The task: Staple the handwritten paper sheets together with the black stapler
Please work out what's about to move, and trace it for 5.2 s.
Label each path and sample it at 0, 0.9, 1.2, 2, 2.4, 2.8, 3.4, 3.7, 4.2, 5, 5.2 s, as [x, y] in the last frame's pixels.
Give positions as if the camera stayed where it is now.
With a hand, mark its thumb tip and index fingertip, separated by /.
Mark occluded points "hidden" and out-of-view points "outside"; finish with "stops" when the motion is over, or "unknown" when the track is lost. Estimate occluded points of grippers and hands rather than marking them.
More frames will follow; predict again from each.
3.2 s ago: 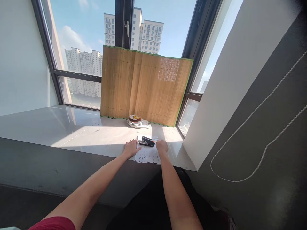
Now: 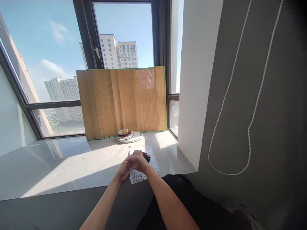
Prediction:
black stapler: [145, 157] [145, 157] [145, 157] [145, 157] [145, 157] [145, 157] [145, 157] [145, 157] [142, 155] [140, 155] [138, 155]
left hand: [133, 158]/[135, 154] [130, 156]/[133, 152] [127, 155]/[133, 153] [128, 156]/[131, 155] [130, 157]/[131, 157] [127, 151]/[128, 151] [129, 151]/[129, 151] [127, 157]/[126, 158] [127, 155]/[128, 156] [132, 156]/[133, 154] [133, 157]/[133, 154]

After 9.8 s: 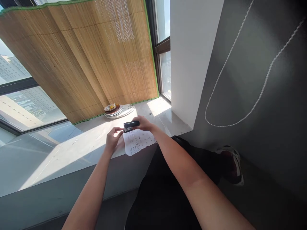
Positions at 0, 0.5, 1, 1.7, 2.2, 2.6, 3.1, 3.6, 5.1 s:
black stapler: [131, 126] [150, 117] [147, 120] [143, 119] [144, 120] [143, 120] [142, 120] [142, 120] [134, 125]
left hand: [124, 131]/[123, 129] [127, 137]/[131, 132] [128, 138]/[132, 134] [129, 138]/[133, 136] [130, 138]/[133, 136] [129, 138]/[133, 136] [129, 138]/[133, 136] [129, 138]/[133, 135] [125, 134]/[126, 130]
right hand: [134, 127]/[132, 125] [153, 119]/[152, 115] [149, 121]/[146, 117] [147, 119]/[142, 118] [148, 119]/[143, 117] [147, 119]/[143, 118] [147, 119]/[142, 118] [147, 119]/[142, 118] [136, 128]/[138, 124]

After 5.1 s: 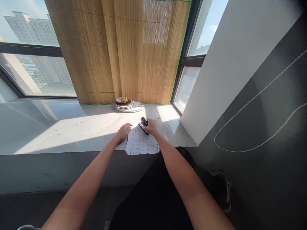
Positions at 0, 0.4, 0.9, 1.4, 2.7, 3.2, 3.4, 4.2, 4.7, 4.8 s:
black stapler: [144, 125] [153, 127] [146, 130] stops
handwritten paper sheets: [142, 139] [150, 139] [150, 139] [150, 139] [150, 139] [144, 142] [145, 143] [146, 142] [147, 142] [148, 140]
left hand: [131, 130]/[133, 127] [127, 129]/[129, 127] [127, 130]/[130, 128] [120, 125]/[122, 124] [116, 125]/[119, 123] [135, 131]/[139, 126] stops
right hand: [144, 128]/[146, 125] [150, 131]/[151, 128] [162, 119]/[161, 118] [138, 122]/[139, 120] [139, 123]/[140, 117] [144, 122]/[144, 119] [144, 125]/[142, 125] [152, 126]/[148, 126] [153, 125]/[150, 125] [156, 124]/[153, 123]

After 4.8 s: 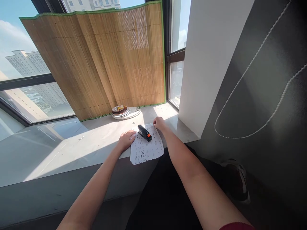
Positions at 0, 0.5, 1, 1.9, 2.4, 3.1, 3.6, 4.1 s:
black stapler: [145, 133] [144, 133] [143, 130] [145, 130] [145, 130] [145, 130] [143, 127] [135, 126]
left hand: [135, 136]/[137, 132] [133, 135]/[135, 131] [136, 135]/[136, 131] [131, 128]/[134, 127] [133, 126]/[133, 123] [131, 131]/[134, 126] [131, 129]/[133, 125] [132, 128]/[132, 124]
right hand: [155, 125]/[152, 125] [141, 135]/[142, 130] [144, 131]/[140, 129] [152, 122]/[154, 125] [154, 119]/[152, 125] [152, 118]/[151, 124] [146, 129]/[144, 128] [140, 125]/[132, 126]

